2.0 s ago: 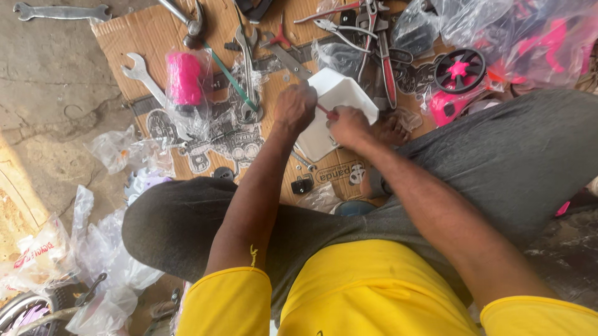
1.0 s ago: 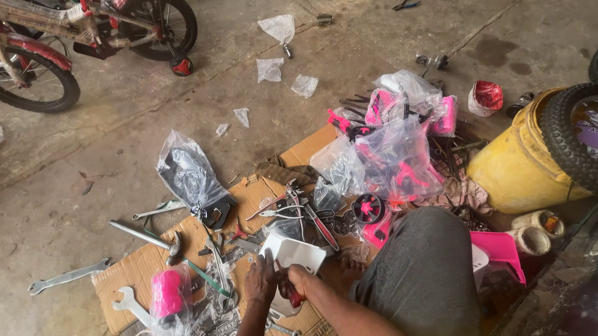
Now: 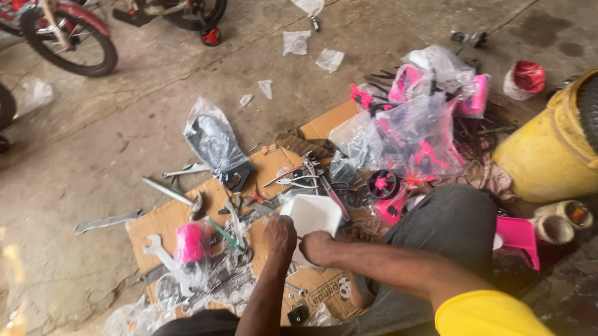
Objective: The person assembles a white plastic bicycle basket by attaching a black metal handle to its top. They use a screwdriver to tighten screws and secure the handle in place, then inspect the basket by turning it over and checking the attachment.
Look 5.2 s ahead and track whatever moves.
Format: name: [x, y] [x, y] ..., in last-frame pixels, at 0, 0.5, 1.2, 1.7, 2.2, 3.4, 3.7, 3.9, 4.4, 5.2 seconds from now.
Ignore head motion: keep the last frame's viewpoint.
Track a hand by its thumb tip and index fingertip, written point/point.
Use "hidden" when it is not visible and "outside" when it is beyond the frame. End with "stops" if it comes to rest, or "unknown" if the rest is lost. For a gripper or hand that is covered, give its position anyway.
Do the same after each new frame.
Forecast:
white plastic bicycle basket: [311, 222] [304, 195] [307, 195] [305, 206] [310, 233] [280, 183] [272, 195] [277, 186] [261, 193] [143, 200]
red-handled screwdriver: [301, 238] [308, 240] [335, 249] [307, 251] hidden [316, 230] hidden hidden hidden [351, 270]
left hand: [285, 217]/[281, 219] [267, 204]/[265, 191] [279, 202]/[275, 199] [268, 207]/[268, 199] [293, 213]/[282, 197] [282, 175]/[285, 165] [282, 173]/[285, 164] [280, 171]/[283, 160] [256, 175]/[259, 163] [159, 180]/[159, 169]
right hand: [305, 248]/[304, 248] [287, 209]/[282, 211] [291, 217]/[290, 217] [289, 209]/[281, 201] [300, 230]/[302, 233] [291, 183]/[287, 176] [285, 194]/[281, 186] [277, 175]/[276, 172] [262, 195]/[264, 185] [299, 246]/[297, 244]

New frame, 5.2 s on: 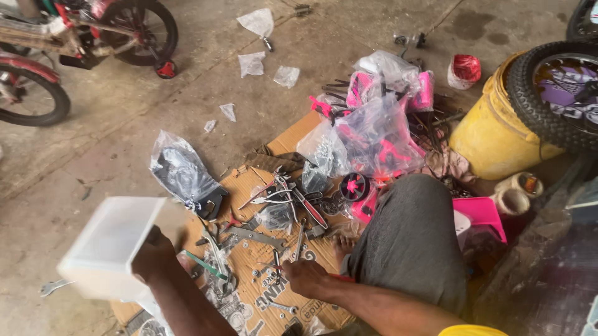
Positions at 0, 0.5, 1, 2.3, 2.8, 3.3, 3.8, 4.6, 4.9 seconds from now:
white plastic bicycle basket: [112, 246] [275, 184] [286, 125] [286, 125] [286, 125] [253, 131] [235, 187] [225, 218] [235, 234]
red-handled screwdriver: [336, 277] [299, 242] [323, 271] [301, 253] stops
empty clear plastic bag: [320, 147] [320, 147] [320, 147] [313, 129] [305, 122] [305, 132] stops
left hand: [123, 224]/[122, 213] [212, 203]/[211, 192] [254, 210]/[256, 215] [264, 237]/[265, 238] [259, 227]/[258, 229] [249, 223]/[248, 224] [228, 216]/[229, 215] [225, 227]/[220, 224] [242, 234]/[240, 237]
right hand: [279, 263]/[277, 262] [286, 249]/[292, 251] [271, 232]/[285, 250] [304, 131]/[305, 141] [289, 122]/[294, 124] [252, 132]/[263, 114] [261, 171]/[277, 176] [251, 205]/[262, 207] [262, 220]/[268, 224]

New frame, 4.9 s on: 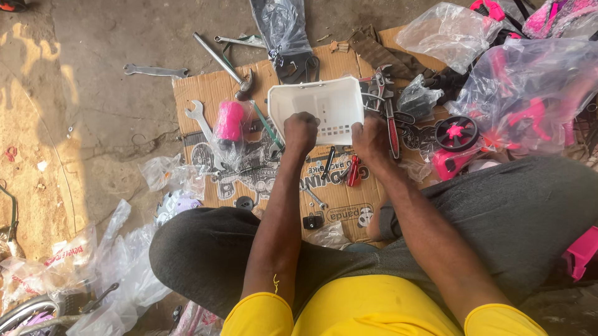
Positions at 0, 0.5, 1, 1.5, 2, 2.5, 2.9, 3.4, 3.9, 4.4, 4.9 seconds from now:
white plastic bicycle basket: [316, 111] [302, 129] [288, 150] [286, 151] [288, 151] [287, 141] [292, 103] [254, 58] [233, 77] [290, 77] [263, 103]
left hand: [322, 114]/[317, 116] [312, 124]/[312, 119] [301, 138]/[302, 133] [294, 139]/[297, 137] [299, 138]/[297, 140] [308, 133]/[296, 136] [335, 89]/[328, 81] [257, 58]/[277, 39] [247, 76]/[267, 58] [248, 83]/[264, 64] [231, 103]/[243, 86]
right hand: [354, 112]/[355, 120] [336, 122]/[336, 123] [320, 143]/[320, 135] [317, 146]/[317, 138] [320, 149]/[321, 144] [310, 128]/[320, 133] [308, 86]/[332, 76] [266, 49]/[294, 26] [327, 73]/[319, 59] [361, 112]/[359, 120] [358, 137]/[360, 136]

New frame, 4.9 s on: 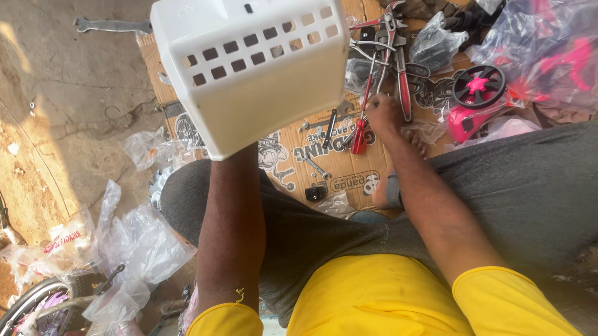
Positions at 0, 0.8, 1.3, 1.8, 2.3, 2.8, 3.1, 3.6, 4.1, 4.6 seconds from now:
white plastic bicycle basket: [252, 70] [266, 72] [299, 73] [303, 76] [322, 78] [323, 82] [327, 87] [329, 88] [322, 88] [335, 89]
black metal handle bracket: [331, 126] [335, 122] [337, 119] [354, 88] [399, 7] [393, 37] [396, 44] [394, 53] [389, 56] [391, 49]
left hand: [213, 77]/[225, 51] [257, 96]/[266, 70] [279, 88]/[287, 62] [278, 81]/[286, 53] [285, 84]/[292, 55] [292, 90]/[295, 59] [287, 84]/[299, 55] [294, 75]/[314, 49] [302, 67]/[327, 44] [338, 77]/[344, 45]
right hand: [364, 99]/[366, 96] [331, 128]/[319, 118] [328, 126]/[327, 125] [346, 82]/[358, 67] [441, 9]/outside [432, 38]/[425, 24] [433, 21]/[417, 16] [395, 64]/[406, 26] [391, 61]/[390, 49] [401, 54]/[395, 47]

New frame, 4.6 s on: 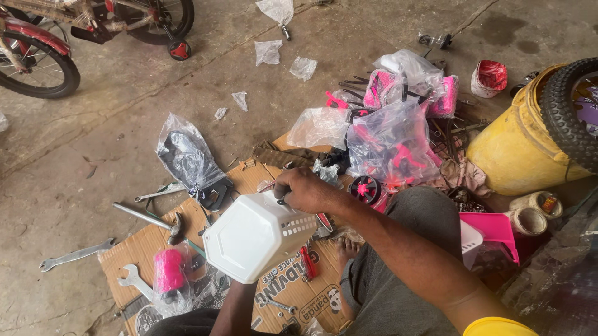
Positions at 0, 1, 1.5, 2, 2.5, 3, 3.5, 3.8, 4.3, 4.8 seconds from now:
white plastic bicycle basket: [259, 235] [252, 233] [247, 234] [244, 234] [242, 234] [242, 235] [240, 234] [243, 236] stops
black metal handle bracket: [281, 198] [274, 194] [269, 194] [265, 194] [267, 197] [272, 196] [267, 198] stops
left hand: [256, 227]/[255, 206] [229, 219]/[239, 198] [226, 219]/[233, 198] [228, 220]/[233, 200] [232, 223]/[238, 201] [242, 231]/[239, 211] [239, 225]/[238, 204] [243, 230]/[238, 207] [247, 225]/[240, 203] [234, 227]/[240, 205]
right hand: [288, 198]/[282, 196] [279, 192]/[273, 192] [266, 194]/[261, 189] [269, 194]/[267, 191] [262, 191]/[274, 192] [269, 192]/[272, 190] [270, 191]/[277, 194] [262, 191]/[274, 191] [260, 182]/[262, 179] [263, 190]/[257, 183]

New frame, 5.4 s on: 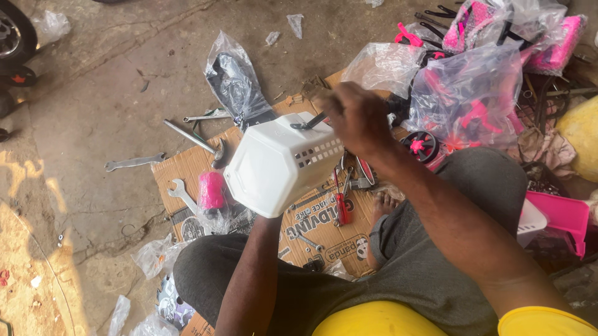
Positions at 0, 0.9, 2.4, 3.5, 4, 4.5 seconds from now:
white plastic bicycle basket: [283, 163] [286, 183] [279, 171] [295, 130] [300, 133] [308, 143]
black metal handle bracket: [313, 121] [310, 141] [293, 114] [324, 93] [316, 103] [303, 133]
left hand: [267, 159]/[272, 140] [253, 174]/[258, 157] [249, 156]/[256, 144] [248, 144]/[252, 144] [493, 205]/[501, 196] [295, 158]/[271, 127]
right hand: [319, 100]/[335, 106] [308, 123]/[306, 122] unknown

